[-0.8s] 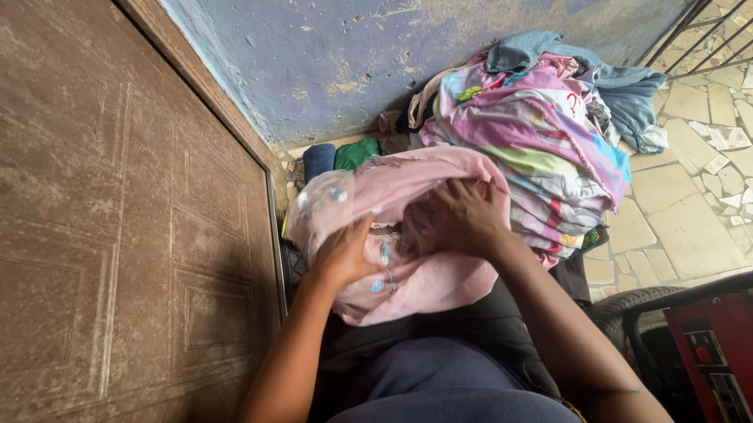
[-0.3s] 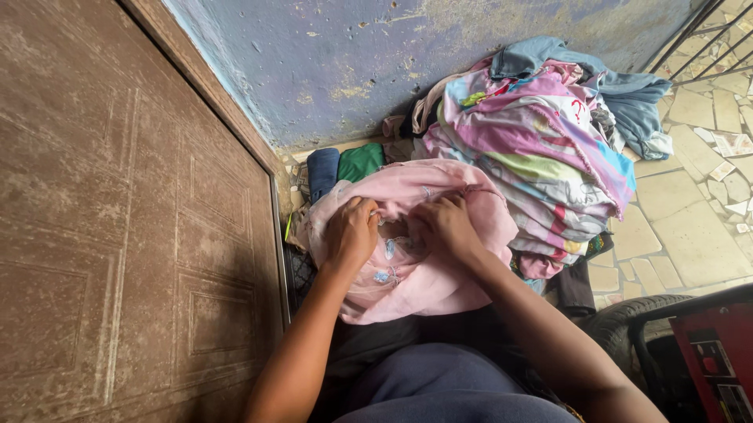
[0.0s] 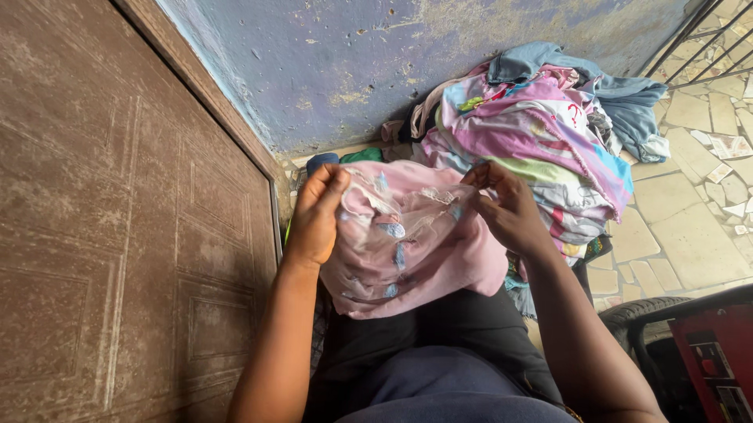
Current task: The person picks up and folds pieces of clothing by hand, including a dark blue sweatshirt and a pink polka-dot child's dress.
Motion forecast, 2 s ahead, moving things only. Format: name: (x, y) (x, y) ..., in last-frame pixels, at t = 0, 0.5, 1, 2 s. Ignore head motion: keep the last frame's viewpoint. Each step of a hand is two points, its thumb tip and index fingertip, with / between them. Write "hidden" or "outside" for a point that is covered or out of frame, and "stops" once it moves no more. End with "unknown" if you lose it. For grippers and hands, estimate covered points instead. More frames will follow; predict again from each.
pink child's dress with blue dots: (407, 239) (399, 246) (406, 251) (405, 255)
left hand: (345, 176)/(351, 179) (367, 194)/(361, 139) (343, 215)/(323, 195) (413, 262)/(408, 251)
right hand: (470, 202)/(463, 188) (436, 218)/(440, 225) (504, 191)/(498, 190) (502, 198)/(512, 172)

